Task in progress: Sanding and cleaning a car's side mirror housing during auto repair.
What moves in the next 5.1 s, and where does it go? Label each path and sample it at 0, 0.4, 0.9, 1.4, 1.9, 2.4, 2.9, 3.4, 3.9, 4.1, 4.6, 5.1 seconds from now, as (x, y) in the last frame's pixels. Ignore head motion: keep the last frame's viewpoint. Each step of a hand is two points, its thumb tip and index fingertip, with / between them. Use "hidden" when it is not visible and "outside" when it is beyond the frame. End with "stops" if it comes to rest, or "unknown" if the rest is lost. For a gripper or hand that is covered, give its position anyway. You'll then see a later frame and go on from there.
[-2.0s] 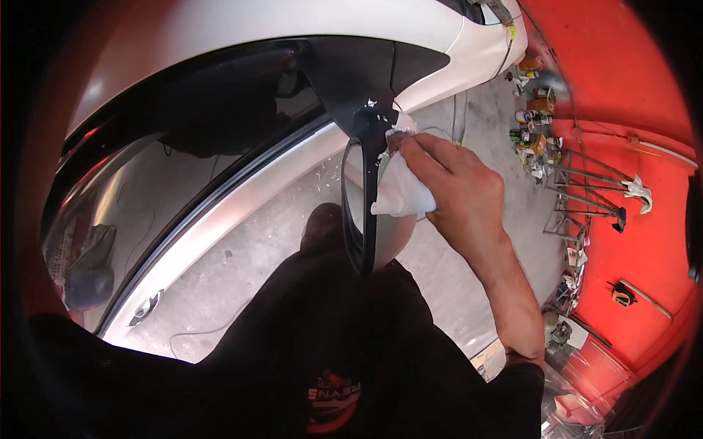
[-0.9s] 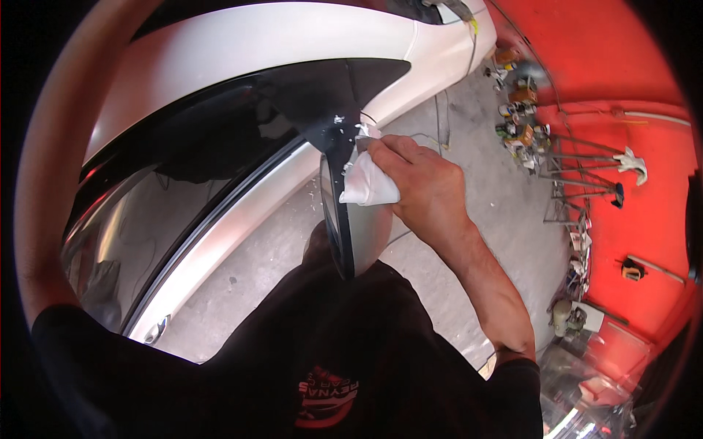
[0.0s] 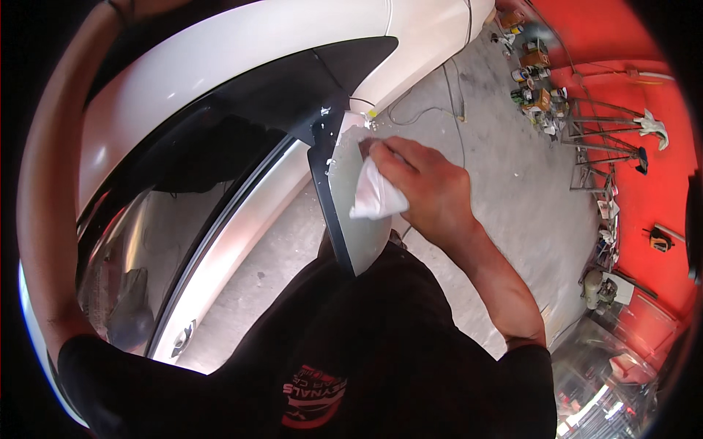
flat grey scraper with white cloth: (376, 184) (365, 150) (371, 159) (402, 175) (378, 177) (373, 160) (378, 165) (379, 193) (379, 188) (364, 173) (365, 177) (408, 152)
right hand: (389, 173)/(374, 146) (389, 157)/(364, 128) (394, 164)/(366, 130) (401, 171)/(392, 144) (385, 171)/(378, 141) (384, 161)/(370, 132) (394, 161)/(365, 132) (403, 173)/(366, 153) (404, 179)/(366, 157) (399, 163)/(359, 141) (392, 163)/(357, 138) (434, 157)/(411, 131)

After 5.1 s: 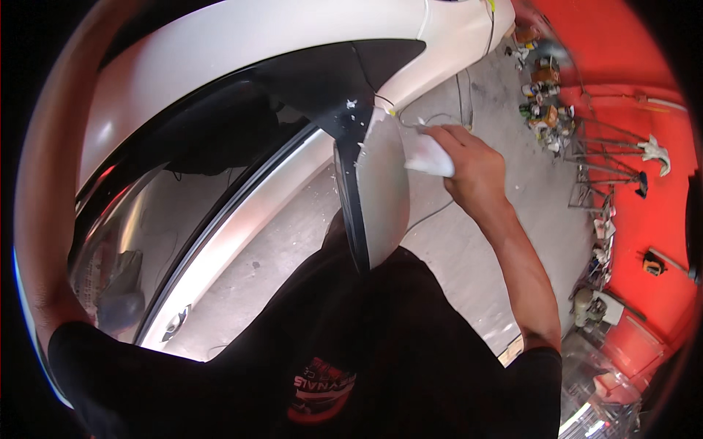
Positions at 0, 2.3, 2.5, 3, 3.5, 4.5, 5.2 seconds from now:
flat grey scraper with white cloth: (427, 155) (465, 114) (469, 111) (430, 135) (436, 145) (419, 144) (420, 134)
left hand: outside (683, 187)/(680, 175) (580, 204)/(571, 202) (449, 158)/(446, 153) (432, 150)/(430, 147) (413, 148)/(405, 148) (410, 140)/(403, 140)
right hand: (451, 162)/(432, 135) (468, 104)/(449, 90) (467, 94)/(448, 92) (419, 111)/(401, 123) (423, 118)/(401, 129) (402, 119)/(389, 124) (400, 110)/(389, 108)

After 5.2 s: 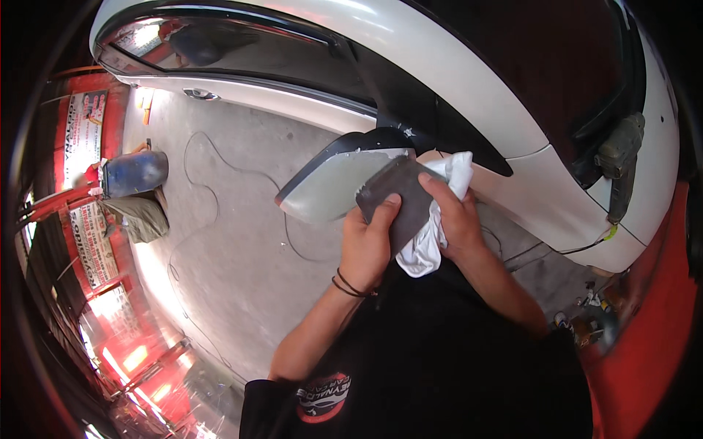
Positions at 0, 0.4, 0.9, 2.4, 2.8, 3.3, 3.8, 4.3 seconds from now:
flat grey scraper with white cloth: (411, 204) (410, 196) (408, 194) (411, 213) (399, 204) (393, 182) (397, 197) (387, 202)
left hand: (394, 195)/(400, 193) (395, 192)/(398, 187) (395, 194)/(394, 187) (363, 238)/(362, 237) (338, 278)/(336, 280) (358, 232)/(356, 233) (346, 275)/(342, 273) (349, 268)/(349, 268)
right hand: (425, 177)/(425, 168) (422, 169)/(419, 167) (422, 168)/(418, 165) (420, 215)/(402, 184) (406, 206)/(392, 176) (415, 198)/(393, 163) (416, 198)/(391, 165) (403, 205)/(377, 172)

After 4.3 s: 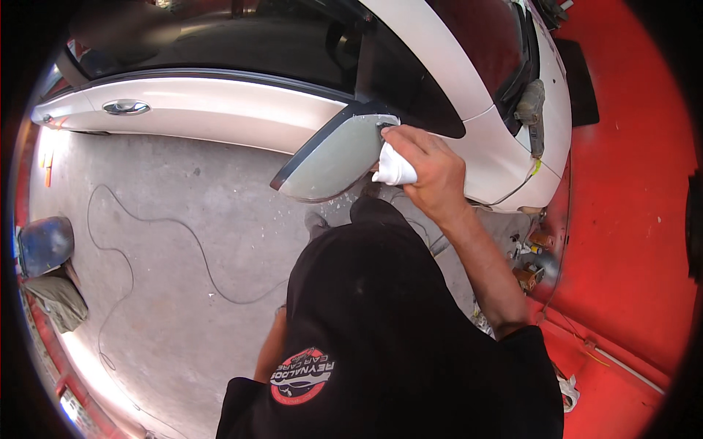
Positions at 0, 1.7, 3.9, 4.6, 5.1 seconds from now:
flat grey scraper with white cloth: (393, 161) (392, 136) (382, 164) (385, 145) (372, 164)
left hand: (298, 291)/(297, 292) (288, 262)/(287, 266) outside outside outside
right hand: (403, 164)/(388, 132) (410, 148)/(393, 118) (403, 187)/(396, 137) (403, 173)/(396, 124) (396, 176)/(389, 127)

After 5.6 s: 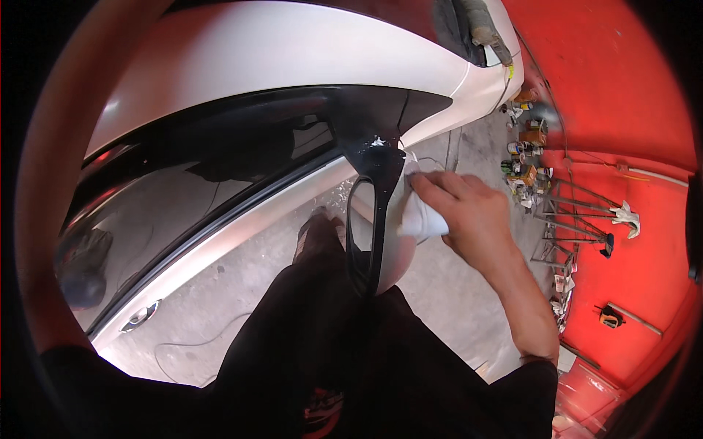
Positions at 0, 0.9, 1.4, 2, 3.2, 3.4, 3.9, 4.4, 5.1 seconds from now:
flat grey scraper with white cloth: (422, 213) (432, 191) (462, 198) (454, 195) (423, 223) (431, 214) (411, 317) (433, 276) (432, 249)
left hand: outside outside outside outside outside outside (390, 309)/(404, 252) (404, 280)/(407, 247) (380, 337)/(386, 325)
right hand: (443, 215)/(418, 182) (443, 192)/(430, 167) (452, 169)/(449, 160) (436, 170)/(433, 161) (446, 221)/(407, 187) (444, 221)/(427, 185) (406, 320)/(411, 316) (431, 274)/(436, 265) (430, 255)/(428, 242)

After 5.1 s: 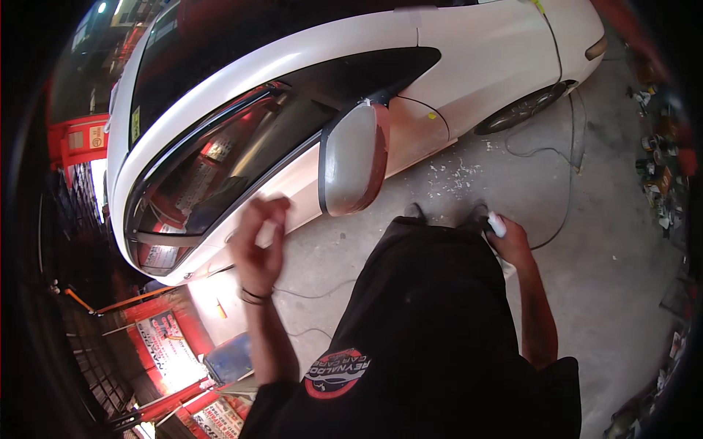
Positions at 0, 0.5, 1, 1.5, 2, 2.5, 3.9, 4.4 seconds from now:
flat grey scraper with white cloth: (494, 227) (384, 174) (394, 157) (393, 158) (399, 150) (398, 145) (478, 109) (482, 97)
left hand: (277, 214)/(281, 206) (199, 46)/(193, 51) (219, 50)/(216, 54) (219, 52)/(217, 55) (222, 52)/(217, 54) (212, 56)/(211, 67) (213, 58)/(216, 76) (374, 166)/(330, 148)
right hand: (489, 233)/(490, 218) (397, 175)/(380, 148) (406, 165)/(386, 136) (405, 160)/(382, 133) (406, 154)/(390, 129) (406, 144)/(387, 120) (467, 104)/(472, 90) (470, 92)/(470, 74)

